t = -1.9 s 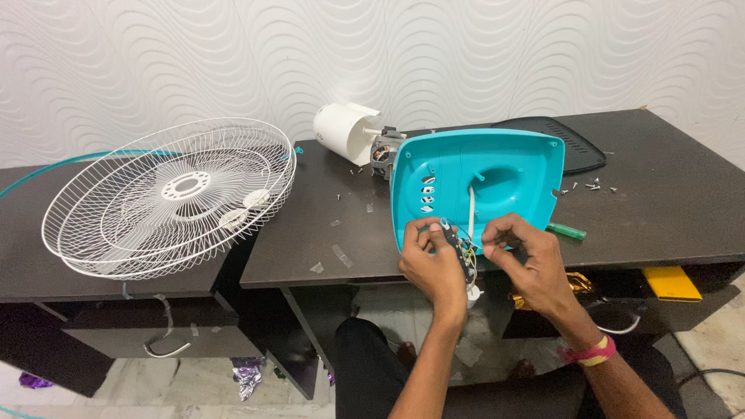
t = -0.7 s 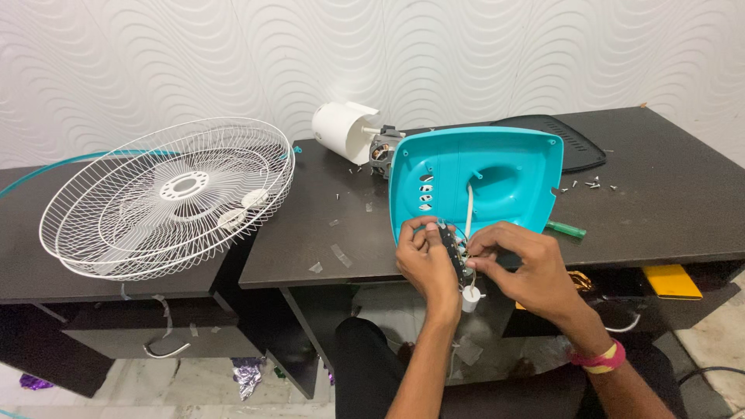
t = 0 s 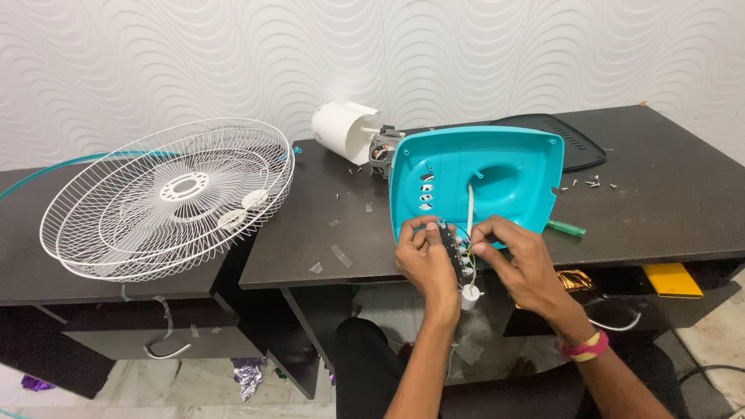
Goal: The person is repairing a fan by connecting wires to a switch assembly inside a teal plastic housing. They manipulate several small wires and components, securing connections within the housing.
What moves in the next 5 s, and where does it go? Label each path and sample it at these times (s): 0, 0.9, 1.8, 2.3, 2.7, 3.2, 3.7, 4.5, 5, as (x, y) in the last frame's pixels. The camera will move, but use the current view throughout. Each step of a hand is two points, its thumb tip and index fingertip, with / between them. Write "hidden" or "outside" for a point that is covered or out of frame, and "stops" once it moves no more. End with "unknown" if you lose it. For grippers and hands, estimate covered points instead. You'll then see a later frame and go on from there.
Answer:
right hand: (474, 245)/(476, 241) (483, 227)/(484, 246) (467, 265)/(473, 243) (472, 256)/(475, 247) (478, 247)/(474, 242) (469, 252)/(470, 244) (464, 248)/(463, 239) (460, 250)/(463, 241) (459, 251)/(460, 245)

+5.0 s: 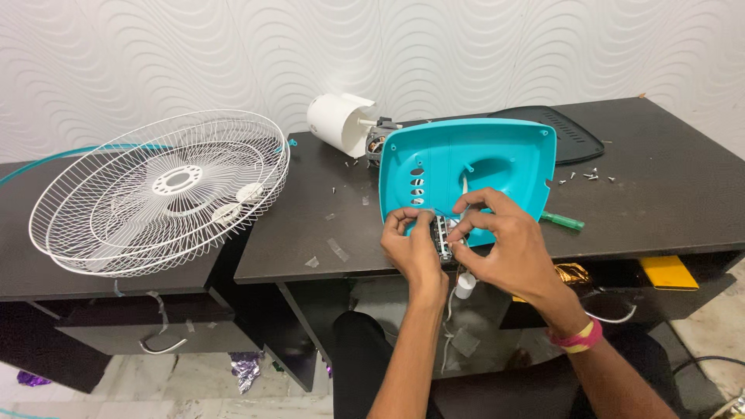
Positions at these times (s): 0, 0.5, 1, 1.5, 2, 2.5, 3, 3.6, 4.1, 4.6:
left hand: (427, 211)/(420, 214) (427, 214)/(421, 218) (420, 215)/(421, 216) (418, 216)/(421, 218) (435, 218)/(426, 219) (443, 216)/(430, 219) stops
right hand: (455, 244)/(456, 239) (453, 244)/(451, 238) (453, 244)/(452, 234) (452, 249)/(439, 240) (453, 251)/(453, 243) (458, 244)/(451, 233) (462, 251)/(456, 242) (462, 244)/(463, 236) (458, 244)/(462, 235) (461, 242)/(468, 233)

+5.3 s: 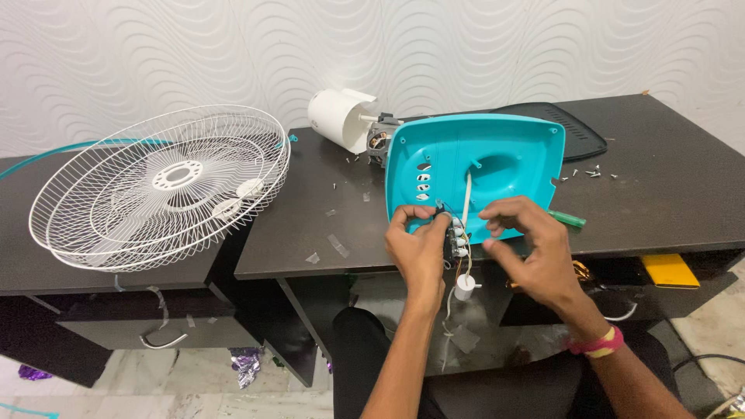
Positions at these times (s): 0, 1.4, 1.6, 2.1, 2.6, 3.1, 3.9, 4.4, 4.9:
black push-button switch assembly with white buttons and wires: (454, 235) hidden hidden hidden hidden hidden hidden hidden (459, 253)
left hand: (445, 214)/(427, 215) (464, 222)/(467, 214) (460, 231)/(473, 220) (464, 231)/(470, 226) (459, 236)/(474, 227) (459, 237)/(472, 227) (459, 239)/(472, 230) (466, 234)/(471, 229) (457, 247)/(463, 233)
right hand: (486, 240)/(485, 215) (495, 225)/(496, 203) (485, 225)/(486, 217) (486, 228)/(490, 224) (489, 222)/(492, 241) (488, 232)/(491, 225) (491, 233)/(491, 227) (504, 212)/(490, 247) (471, 238)/(467, 233)

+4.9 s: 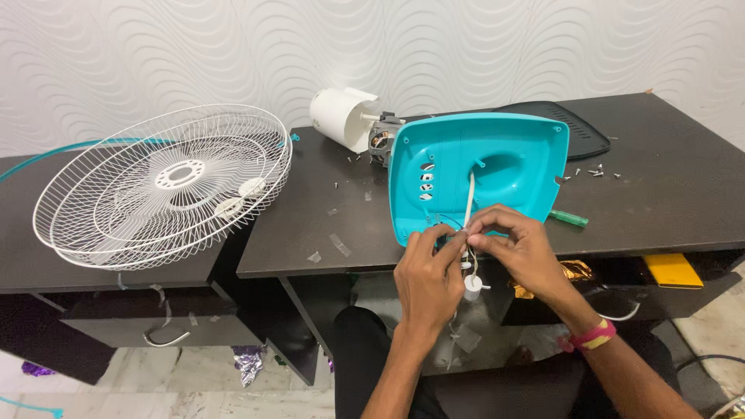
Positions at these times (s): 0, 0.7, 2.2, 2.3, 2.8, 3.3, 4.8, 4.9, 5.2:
black push-button switch assembly with white buttons and wires: (461, 253) (449, 240) (455, 237) (454, 237) (455, 236) (455, 235) (455, 235) (454, 235) (450, 241)
left hand: (459, 247)/(466, 232) (444, 264)/(439, 251) (454, 245)/(449, 234) (453, 246)/(449, 235) (453, 245)/(448, 238) (454, 243)/(448, 237) (453, 243)/(450, 233) (449, 241)/(447, 229) (435, 236)/(445, 225)

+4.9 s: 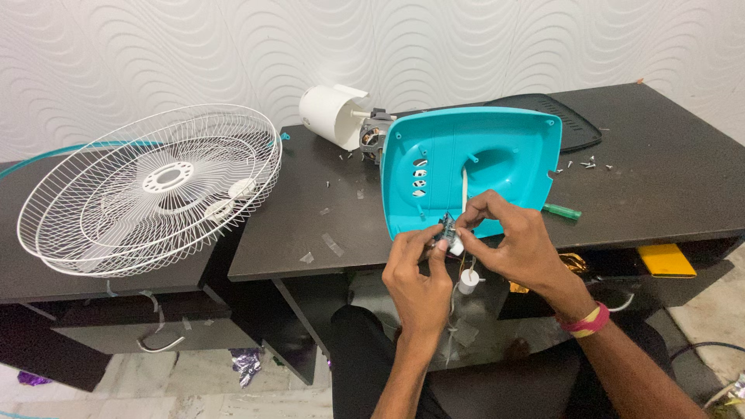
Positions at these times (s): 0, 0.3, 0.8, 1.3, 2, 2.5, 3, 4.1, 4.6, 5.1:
left hand: (443, 240)/(441, 227) (429, 235)/(439, 223) (429, 229)/(425, 226) (423, 230)/(419, 230) (417, 230)/(412, 227) (427, 220)/(420, 215) (435, 220)/(429, 214) stops
right hand: (459, 232)/(469, 216) (456, 231)/(467, 216) (462, 216)/(476, 208) (470, 208)/(471, 191) (470, 233)/(465, 226) (464, 223)/(461, 213) stops

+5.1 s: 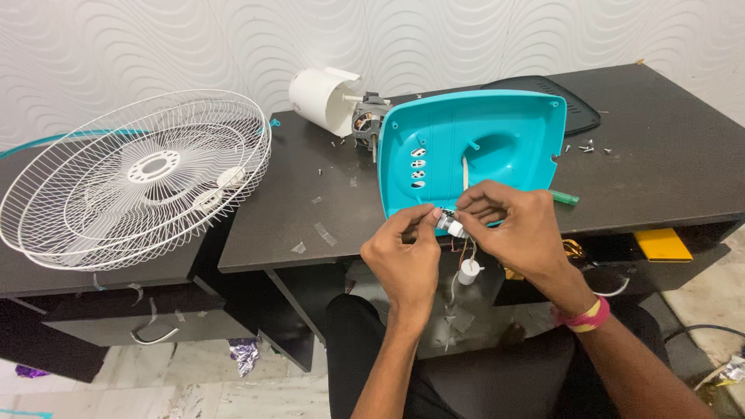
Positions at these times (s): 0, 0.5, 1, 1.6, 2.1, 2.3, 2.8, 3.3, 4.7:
left hand: (435, 210)/(429, 205) (443, 215)/(439, 210) (445, 217)/(441, 212) stops
right hand: (458, 216)/(462, 202) (461, 212)/(462, 192) (454, 216)/(447, 211) (460, 212)/(459, 211) (458, 213)/(456, 208) (456, 215)/(456, 205) (459, 221)/(459, 209) (461, 216)/(464, 203) (459, 217)/(460, 210)

